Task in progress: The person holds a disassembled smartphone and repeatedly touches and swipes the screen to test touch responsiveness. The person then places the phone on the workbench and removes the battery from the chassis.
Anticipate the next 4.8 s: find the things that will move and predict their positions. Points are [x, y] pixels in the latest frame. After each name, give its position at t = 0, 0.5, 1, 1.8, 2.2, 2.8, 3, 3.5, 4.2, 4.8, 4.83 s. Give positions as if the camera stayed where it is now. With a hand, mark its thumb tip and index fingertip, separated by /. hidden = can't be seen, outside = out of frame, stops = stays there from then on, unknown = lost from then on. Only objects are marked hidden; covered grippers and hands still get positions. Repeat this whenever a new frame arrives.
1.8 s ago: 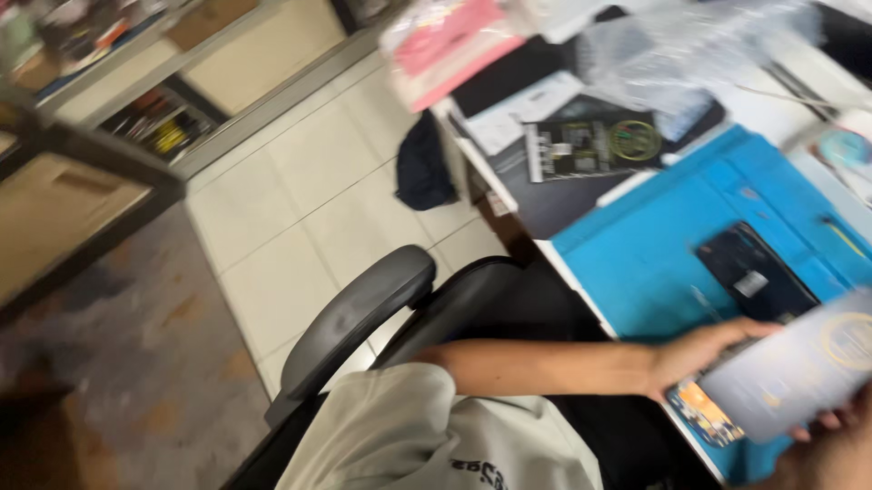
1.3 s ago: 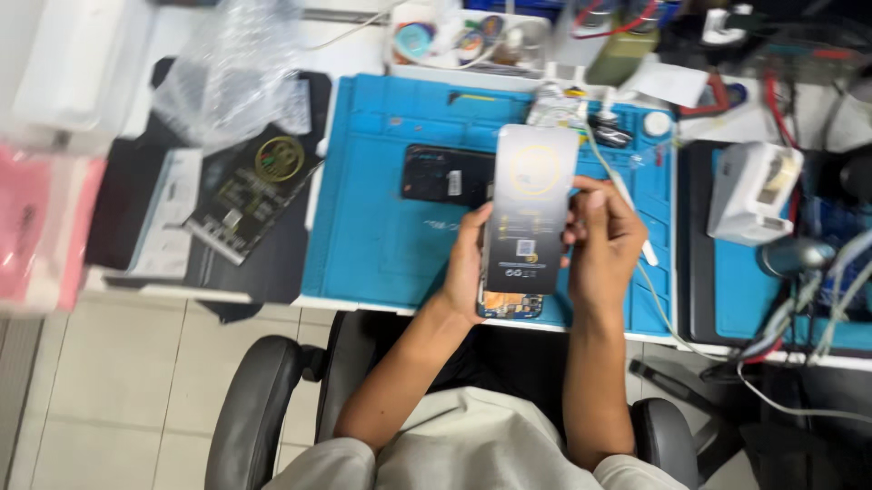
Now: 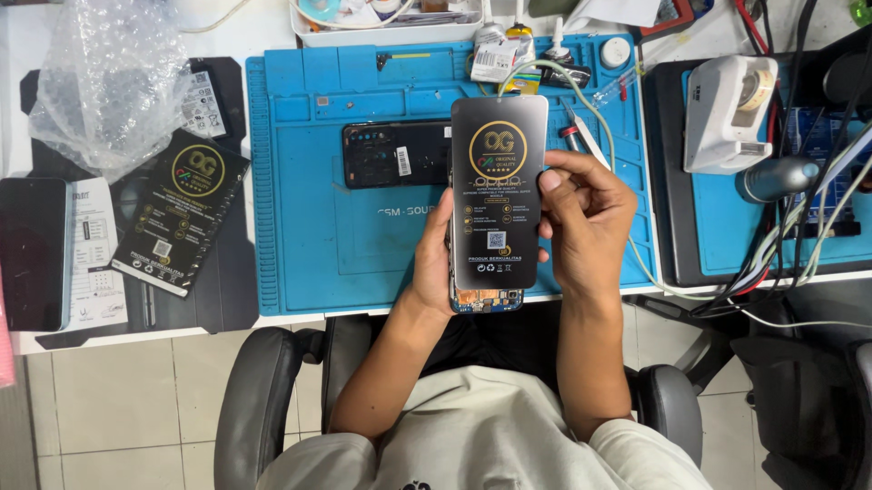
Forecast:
disassembled smartphone with black and gold screen film: [496, 203] [495, 208] [498, 207] [502, 215] stops
left hand: [443, 184]/[527, 195] [442, 192]/[530, 199] [444, 192]/[533, 204] [448, 197]/[534, 202] stops
right hand: [546, 175]/[544, 162] [551, 179]/[547, 156] [578, 200]/[557, 170] [564, 190]/[527, 193] stops

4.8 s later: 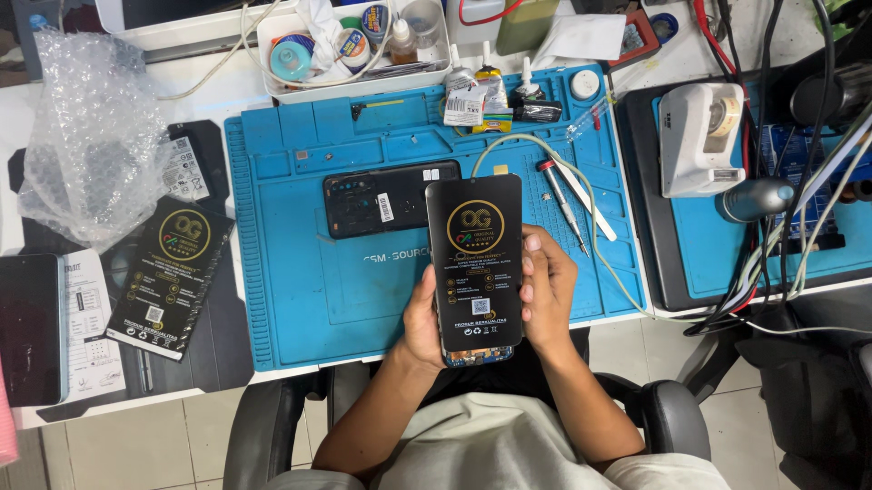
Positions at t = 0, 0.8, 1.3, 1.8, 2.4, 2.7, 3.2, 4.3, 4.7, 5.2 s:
right hand: [534, 238]/[502, 235] [532, 237]/[502, 234] [532, 237]/[502, 233] [532, 237]/[503, 236] [533, 236]/[503, 239] [540, 238]/[507, 235] [566, 304]/[555, 234] [488, 338]/[570, 230] [498, 301]/[586, 209] [547, 261]/[597, 196]

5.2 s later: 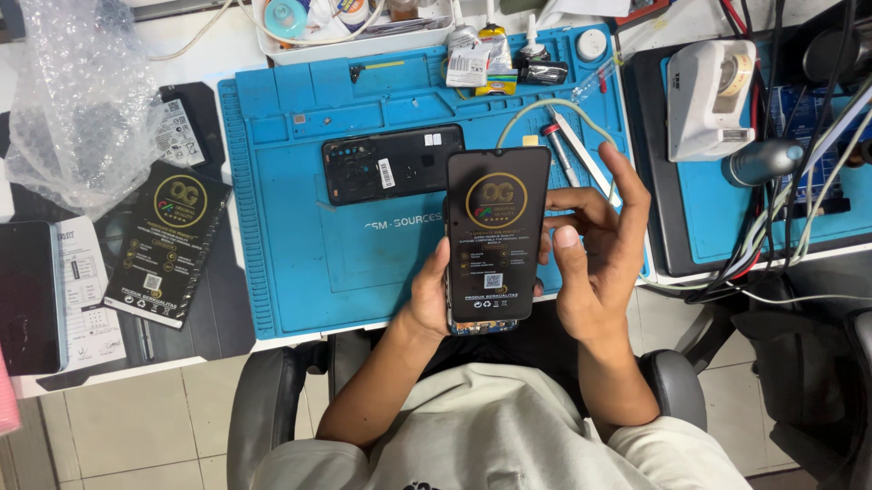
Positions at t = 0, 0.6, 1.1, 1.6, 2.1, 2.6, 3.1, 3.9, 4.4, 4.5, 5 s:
right hand: [557, 228]/[611, 159] [547, 234]/[605, 166] [543, 238]/[602, 170] [542, 241]/[600, 173] [538, 258]/[594, 182] [523, 279]/[577, 197] [498, 309]/[539, 240] [473, 342]/[493, 268] [477, 341]/[504, 267] [478, 341]/[503, 268] [494, 325]/[537, 254]

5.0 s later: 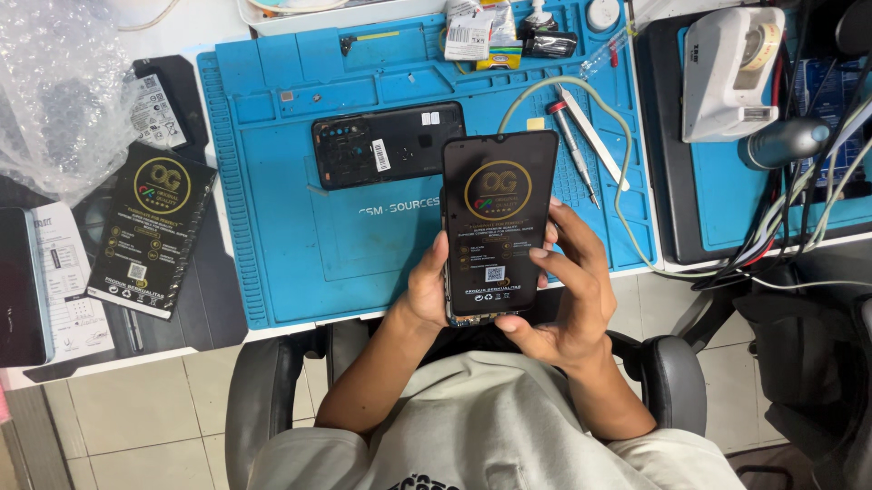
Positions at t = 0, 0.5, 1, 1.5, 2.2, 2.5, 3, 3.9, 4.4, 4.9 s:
left hand: [436, 232]/[527, 217] [435, 234]/[533, 217] [431, 235]/[529, 217] [432, 232]/[532, 217] [443, 243]/[523, 223] [445, 242]/[518, 220] [451, 244]/[524, 224] [448, 241]/[529, 223] [443, 233]/[535, 226] [435, 237]/[530, 225]
right hand: [492, 321]/[539, 247] [481, 323]/[513, 249] [466, 316]/[491, 242] [475, 315]/[494, 242] [479, 350]/[480, 279] [489, 368]/[477, 277] [495, 342]/[473, 209] [522, 309]/[506, 185] [520, 319]/[515, 210] [538, 311]/[540, 205]

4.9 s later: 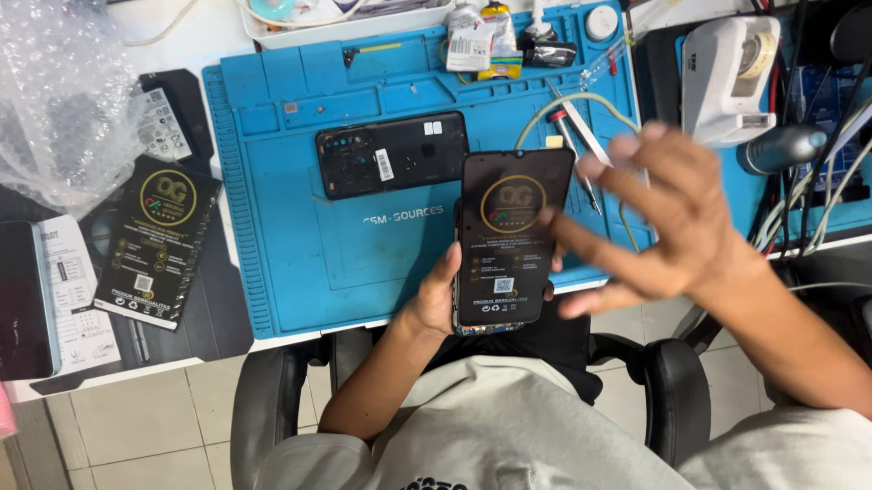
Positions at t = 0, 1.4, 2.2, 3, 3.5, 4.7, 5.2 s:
left hand: [449, 243]/[540, 231] [459, 234]/[520, 234] [451, 235]/[519, 233] [445, 228]/[540, 226] [449, 224]/[527, 226] [457, 230]/[539, 231] [460, 236]/[535, 230]
right hand: [553, 313]/[553, 211] [512, 367]/[503, 291] [491, 371]/[478, 300] [533, 380]/[531, 311] [489, 378]/[485, 309] [539, 352]/[545, 274] [525, 344]/[525, 258]

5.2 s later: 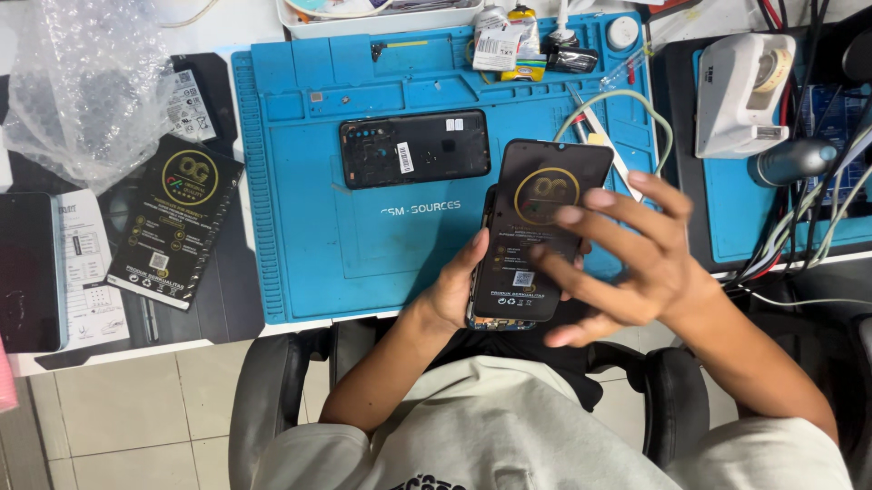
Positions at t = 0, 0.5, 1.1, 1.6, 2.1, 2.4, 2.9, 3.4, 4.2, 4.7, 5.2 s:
left hand: [478, 232]/[551, 229] [484, 236]/[557, 239] [488, 241]/[555, 233] [484, 236]/[572, 230] [478, 241]/[558, 234] [477, 239]/[564, 234] [482, 238]/[560, 231] [479, 237]/[565, 229] [476, 235]/[562, 230] [478, 241]/[566, 235] [479, 241]/[570, 230]
right hand: [542, 340]/[544, 255] [522, 341]/[517, 253] [542, 325]/[540, 225] [590, 307]/[603, 203] [546, 304]/[552, 185] [574, 307]/[588, 190] [537, 348]/[532, 257] [586, 332]/[591, 198] [598, 340]/[599, 236] [582, 311]/[591, 197] [597, 325]/[603, 229]

